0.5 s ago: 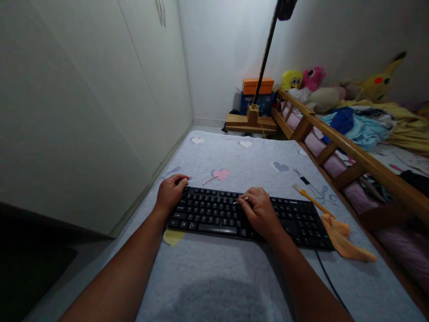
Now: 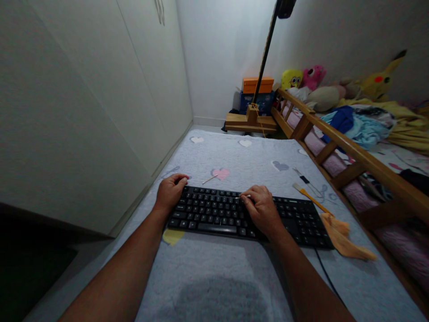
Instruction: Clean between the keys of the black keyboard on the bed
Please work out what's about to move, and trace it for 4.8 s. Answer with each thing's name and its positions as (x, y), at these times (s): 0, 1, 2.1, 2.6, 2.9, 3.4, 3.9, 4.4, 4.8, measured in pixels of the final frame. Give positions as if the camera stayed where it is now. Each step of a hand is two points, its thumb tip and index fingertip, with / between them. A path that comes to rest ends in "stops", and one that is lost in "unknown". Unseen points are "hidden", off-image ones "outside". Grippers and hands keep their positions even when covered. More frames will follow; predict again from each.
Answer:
right hand: (242, 196)/(239, 200) (246, 199)/(242, 202) (246, 201)/(242, 206) (243, 203)/(239, 206) (242, 203)/(238, 206) (246, 202)/(243, 206) stops

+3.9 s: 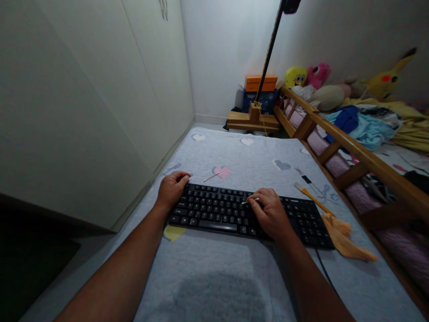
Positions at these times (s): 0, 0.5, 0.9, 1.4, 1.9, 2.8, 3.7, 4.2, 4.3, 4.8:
cotton swab: (250, 201) (251, 201) (249, 201) (254, 201) (255, 198) (255, 200) (254, 200) (254, 197) (254, 197) (258, 196)
right hand: (250, 199)/(247, 205) (251, 198)/(248, 205) (249, 199)/(245, 205) (253, 198)/(251, 205) (254, 196)/(251, 203) (254, 197)/(251, 203) (254, 197)/(252, 204) (255, 195)/(250, 201) (255, 195)/(251, 201) (258, 195)/(254, 200)

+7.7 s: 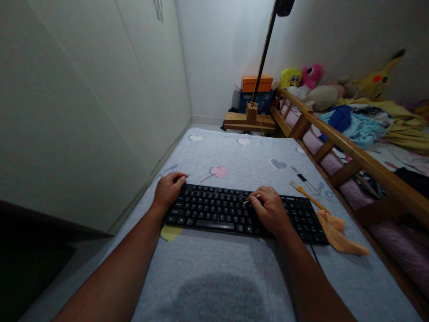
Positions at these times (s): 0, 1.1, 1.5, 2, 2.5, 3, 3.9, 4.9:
cotton swab: (251, 199) (256, 198) (256, 196) (256, 198) (257, 195) (263, 196) (265, 198) (261, 201)
right hand: (251, 196)/(249, 203) (256, 194)/(254, 202) (256, 193)/(253, 199) (255, 194)/(254, 202) (256, 193)/(254, 199) (262, 193)/(260, 199) (264, 196)/(260, 202) (260, 198)/(257, 204)

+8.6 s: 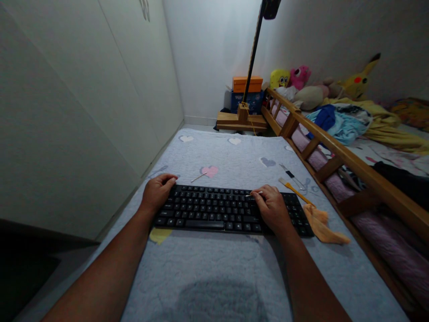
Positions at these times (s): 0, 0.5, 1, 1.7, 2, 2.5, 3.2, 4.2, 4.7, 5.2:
cotton swab: (254, 194) (262, 194) (263, 196) (264, 195) (263, 197) (257, 197) (259, 198) (257, 198) (263, 199) (265, 200)
right hand: (254, 192)/(251, 197) (262, 191)/(259, 197) (264, 192)/(263, 200) (263, 192)/(262, 200) (263, 193)/(262, 202) (257, 194)/(256, 201) (258, 194)/(257, 202) (256, 194)/(255, 202) (263, 196)/(260, 203) (265, 197)/(263, 204)

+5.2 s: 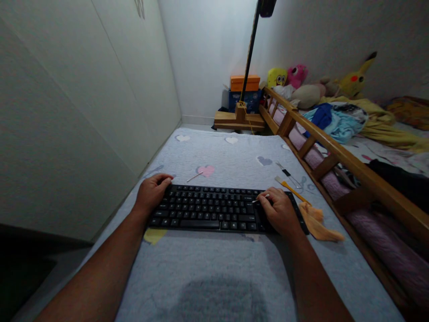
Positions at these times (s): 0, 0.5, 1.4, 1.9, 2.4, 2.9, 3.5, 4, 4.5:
cotton swab: (260, 199) (260, 202) (261, 206) (261, 208) (260, 208) (257, 208) (259, 208) (254, 208) (254, 207)
right hand: (260, 196)/(258, 203) (260, 198)/(259, 206) (260, 201)/(261, 211) (260, 204)/(261, 214) (259, 203)/(260, 213) (255, 204)/(256, 214) (257, 204)/(258, 213) (252, 205)/(253, 214) (252, 203)/(253, 212)

